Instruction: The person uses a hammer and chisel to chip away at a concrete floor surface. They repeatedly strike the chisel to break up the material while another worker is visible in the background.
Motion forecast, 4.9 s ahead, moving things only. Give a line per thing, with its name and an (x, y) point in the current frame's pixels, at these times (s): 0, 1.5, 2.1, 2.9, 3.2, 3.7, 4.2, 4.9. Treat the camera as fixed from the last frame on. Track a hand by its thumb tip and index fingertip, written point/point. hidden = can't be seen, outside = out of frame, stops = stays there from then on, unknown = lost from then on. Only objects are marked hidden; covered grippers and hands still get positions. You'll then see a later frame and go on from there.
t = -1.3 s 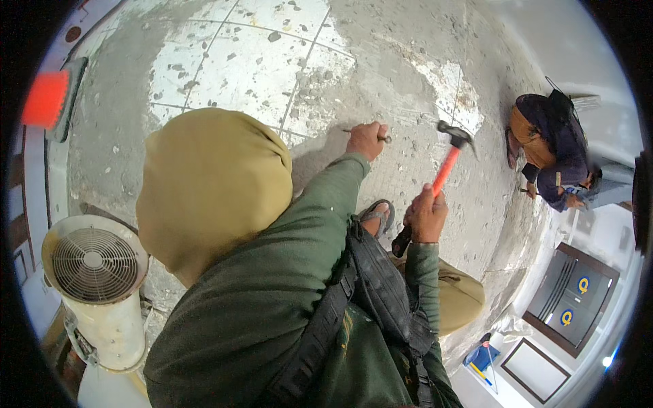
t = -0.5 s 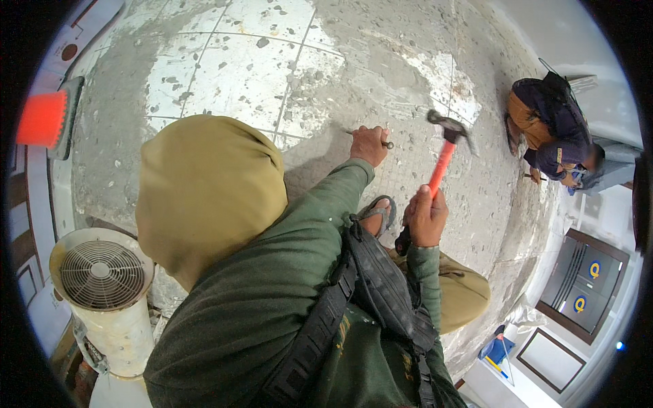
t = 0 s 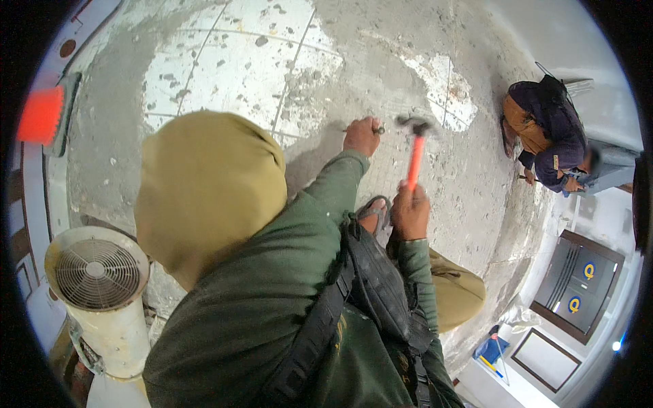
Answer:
orange-handled claw hammer: (413, 170) (446, 172) (443, 160) (403, 164) (394, 163) (377, 170) (415, 168) (392, 173)
thin metal chisel: (362, 130) (373, 138) (360, 131) (330, 142) stops
left hand: (378, 122)/(372, 127) (394, 134)/(383, 137) (379, 127)/(370, 128) (348, 141)/(342, 137) (349, 131)/(342, 133) (342, 127)/(336, 138) (341, 126)/(335, 135) (342, 132)/(337, 139)
right hand: (406, 185)/(402, 196) (432, 183)/(421, 193) (432, 171)/(421, 181) (397, 173)/(389, 187) (389, 177)/(383, 188) (372, 187)/(377, 194) (393, 183)/(386, 196) (382, 189)/(381, 199)

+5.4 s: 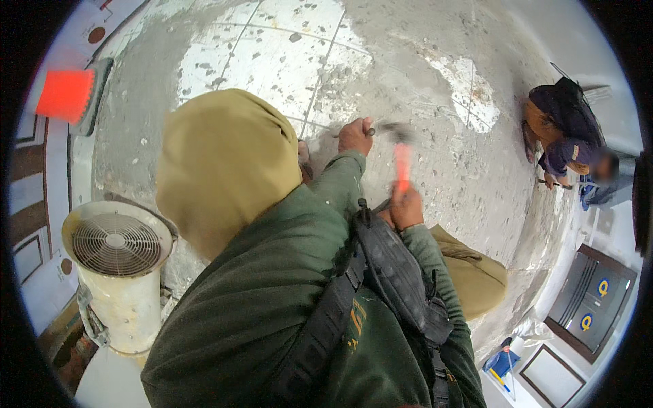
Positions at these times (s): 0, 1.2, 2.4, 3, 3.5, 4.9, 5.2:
orange-handled claw hammer: (403, 173) (459, 181) (439, 164) (405, 162) (432, 159) (460, 162) (422, 157)
thin metal chisel: (354, 134) (359, 138) (368, 132) (359, 128) (364, 132) (368, 127) (370, 127)
left hand: (370, 121)/(364, 130) (377, 129)/(367, 141) (387, 122)/(379, 132) (374, 117)/(369, 123) (380, 126)/(375, 131) (383, 113)/(377, 125) (384, 114)/(376, 125)
right hand: (399, 182)/(400, 190) (442, 183)/(431, 195) (431, 174)/(424, 181) (403, 171)/(405, 178) (423, 169)/(418, 180) (429, 166)/(424, 175) (415, 170)/(415, 181)

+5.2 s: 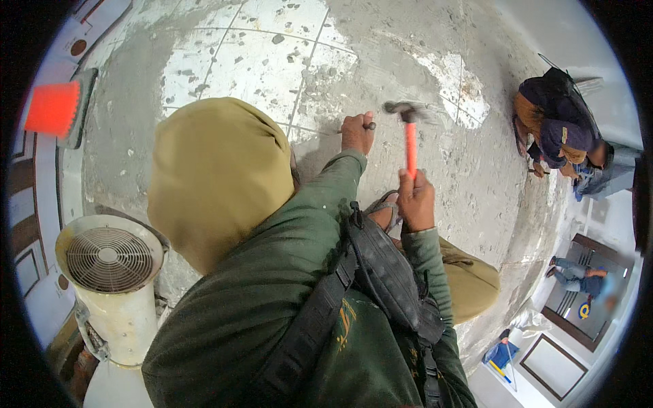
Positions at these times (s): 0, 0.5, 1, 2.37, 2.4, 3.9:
orange-handled claw hammer: (411, 159) (433, 162) (401, 164) (439, 162) (442, 162) (429, 169)
left hand: (371, 115)/(364, 126) (384, 116)/(377, 128) (380, 116)/(374, 126) (381, 123)/(372, 132) (383, 125)/(373, 133) (379, 130)/(370, 133)
right hand: (404, 173)/(405, 184) (422, 172)/(417, 183) (396, 176)/(400, 183) (424, 169)/(417, 181) (430, 169)/(422, 180) (423, 170)/(418, 184)

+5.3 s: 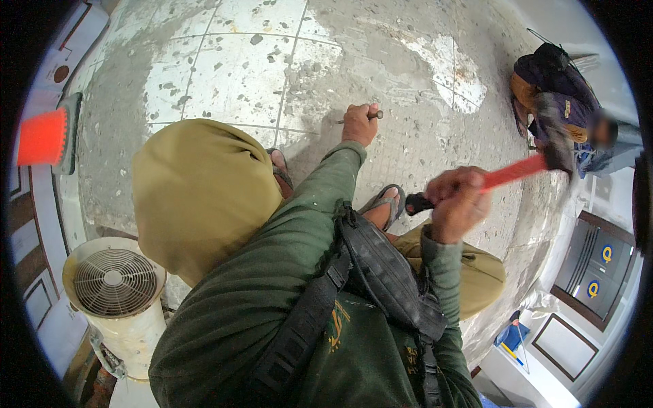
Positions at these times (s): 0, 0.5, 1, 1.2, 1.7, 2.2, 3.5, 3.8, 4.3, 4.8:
orange-handled claw hammer: (492, 180) (429, 170) (399, 157) (446, 163) (448, 159) (454, 153) (540, 178) (600, 217) (614, 273) hidden
thin metal chisel: (360, 118) (357, 118) (355, 119) (355, 119) (363, 127) (377, 132) outside (424, 20) (407, 13) (387, 8)
left hand: (377, 108)/(370, 116) (369, 109)/(364, 116) (369, 110)/(364, 117) (369, 110)/(363, 116) (382, 121)/(374, 126) (390, 134)/(388, 125) outside (410, 23)/(405, 20) (392, 22)/(389, 17) (369, 17)/(365, 13)
right hand: (468, 172)/(452, 175) (410, 173)/(408, 180) (395, 166)/(399, 176) (420, 166)/(411, 177) (435, 164)/(425, 175) (443, 158)/(434, 168) (533, 175)/(521, 179) (603, 206)/(589, 209) (626, 262)/(608, 264) unknown

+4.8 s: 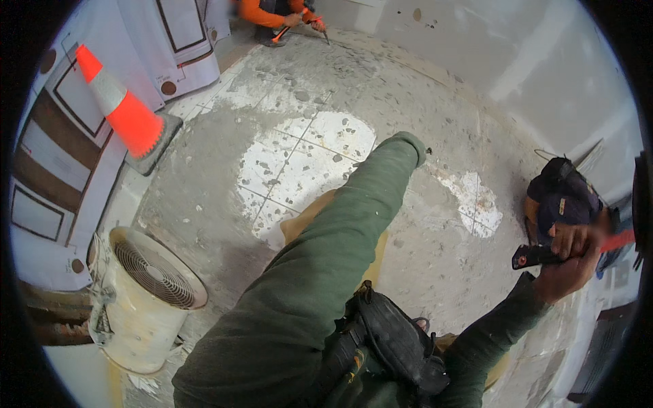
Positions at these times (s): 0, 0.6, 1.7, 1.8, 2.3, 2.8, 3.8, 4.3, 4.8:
orange-handled claw hammer: (592, 248) (590, 226) (542, 195) (534, 191) (505, 180) (500, 180) (504, 187) (545, 225) (510, 247)
thin metal chisel: (426, 151) (400, 145) (282, 180) hidden hidden hidden hidden (304, 206) (278, 140)
left hand: (415, 157)/(412, 154) (394, 150)/(389, 147) (293, 182)/(278, 193) (262, 235)/(246, 241) (263, 361)/(261, 375) (272, 357)/(270, 371) (251, 319)/(246, 333) (312, 183)/(315, 210) (318, 90)/(318, 80)
right hand: (600, 236)/(589, 232) (599, 214)/(589, 211) (546, 192)/(536, 188) (539, 185)/(528, 184) (510, 171)/(503, 171) (503, 169)/(496, 172) (506, 181)/(502, 173) (557, 224)/(554, 207) (523, 240)/(521, 243)

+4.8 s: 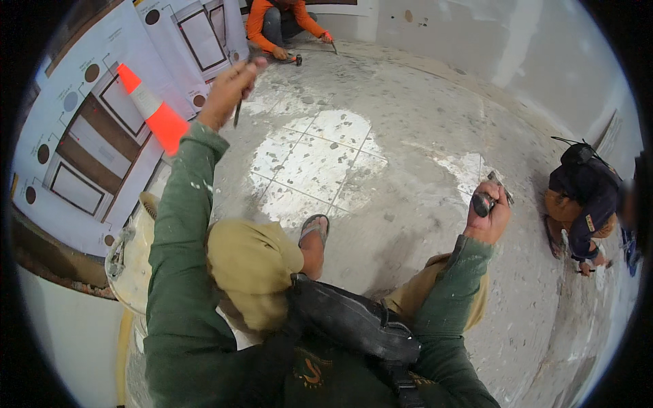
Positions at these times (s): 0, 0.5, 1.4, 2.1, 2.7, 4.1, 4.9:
orange-handled claw hammer: (489, 195) (484, 187) (406, 220) (390, 226) (389, 223) (381, 231) (398, 225)
thin metal chisel: (240, 99) (335, 119) (368, 213) (359, 214) (356, 211) (355, 212) (368, 227)
left hand: (254, 67)/(263, 65) (342, 110)/(344, 116) (377, 215)/(380, 208) (366, 214)/(368, 207) (364, 210)/(364, 205) (364, 211)/(362, 207) (375, 231)/(376, 226)
right hand: (503, 186)/(501, 189) (491, 179)/(482, 169) (400, 227)/(399, 234) (385, 236)/(385, 241) (384, 234)/(385, 240) (378, 241)/(384, 246) (388, 238)/(389, 245)

